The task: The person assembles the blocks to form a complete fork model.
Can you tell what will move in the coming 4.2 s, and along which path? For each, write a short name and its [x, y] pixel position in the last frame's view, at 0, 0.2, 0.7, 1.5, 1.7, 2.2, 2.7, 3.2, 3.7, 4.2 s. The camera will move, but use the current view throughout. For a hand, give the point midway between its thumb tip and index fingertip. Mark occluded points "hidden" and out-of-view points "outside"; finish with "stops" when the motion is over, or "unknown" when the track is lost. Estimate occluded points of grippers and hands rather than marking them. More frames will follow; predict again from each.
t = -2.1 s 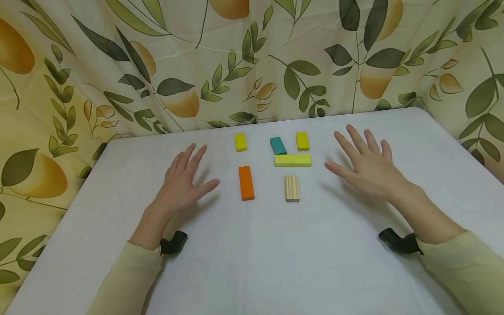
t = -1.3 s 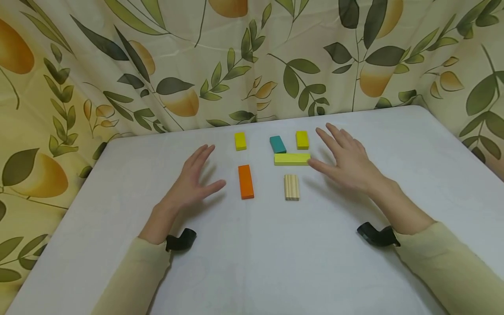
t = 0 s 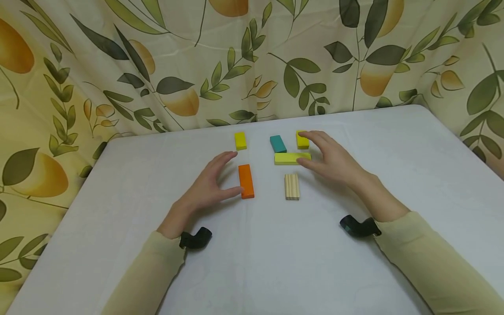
long pale yellow block: [292, 158] [292, 158] [292, 158] [292, 158] [292, 158] [292, 159] [292, 158] [290, 156] [285, 157] [279, 157]
left hand: [249, 171] [251, 172] [255, 177] [256, 183] stops
right hand: [307, 148] [307, 148] [307, 150] [308, 157] [309, 158] [311, 160] [310, 159] [309, 158] [304, 159] [297, 159]

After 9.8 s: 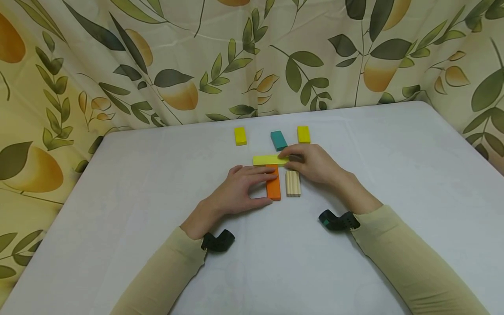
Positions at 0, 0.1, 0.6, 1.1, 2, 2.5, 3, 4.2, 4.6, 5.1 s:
left hand: [283, 188] [283, 188] [280, 184] [271, 174] [278, 168] [281, 169] [283, 173] [284, 177] stops
right hand: [291, 163] [291, 163] [293, 159] [294, 156] [298, 157] [301, 165] [301, 177] [300, 188] [298, 188] [296, 193]

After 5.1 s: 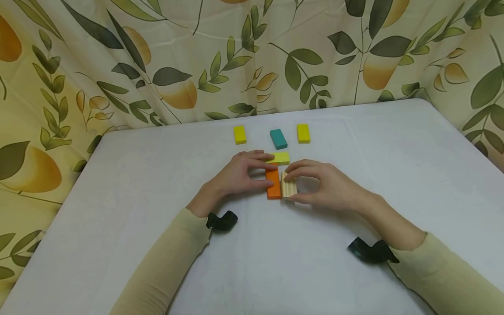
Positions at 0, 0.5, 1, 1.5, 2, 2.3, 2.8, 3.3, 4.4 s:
striped natural wood block: [289, 185] [285, 190] [281, 198] [279, 202] [277, 209] stops
right hand: [297, 191] [294, 197] [290, 204] [288, 209] [287, 216] stops

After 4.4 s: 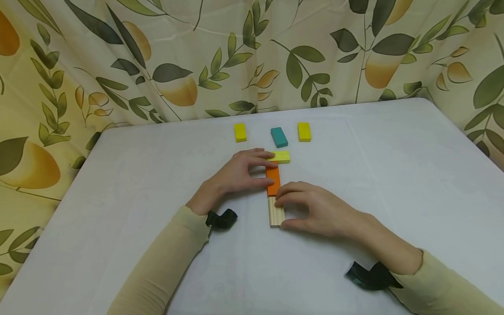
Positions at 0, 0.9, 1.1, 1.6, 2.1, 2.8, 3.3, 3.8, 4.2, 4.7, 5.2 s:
right hand: [287, 218] [287, 216] [288, 215] [286, 215] [287, 215] [287, 216] [292, 194] [304, 159] [313, 141] [311, 133] [311, 134]

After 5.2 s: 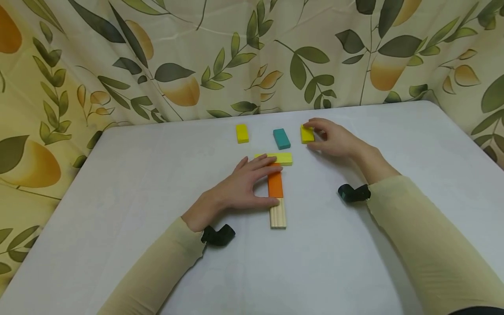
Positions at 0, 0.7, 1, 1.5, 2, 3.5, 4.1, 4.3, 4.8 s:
short yellow block: [307, 134] [308, 134] [306, 135] [300, 140] [296, 141] [290, 143] stops
right hand: [314, 136] [317, 136] [315, 137] [309, 141] [306, 143] [300, 146] stops

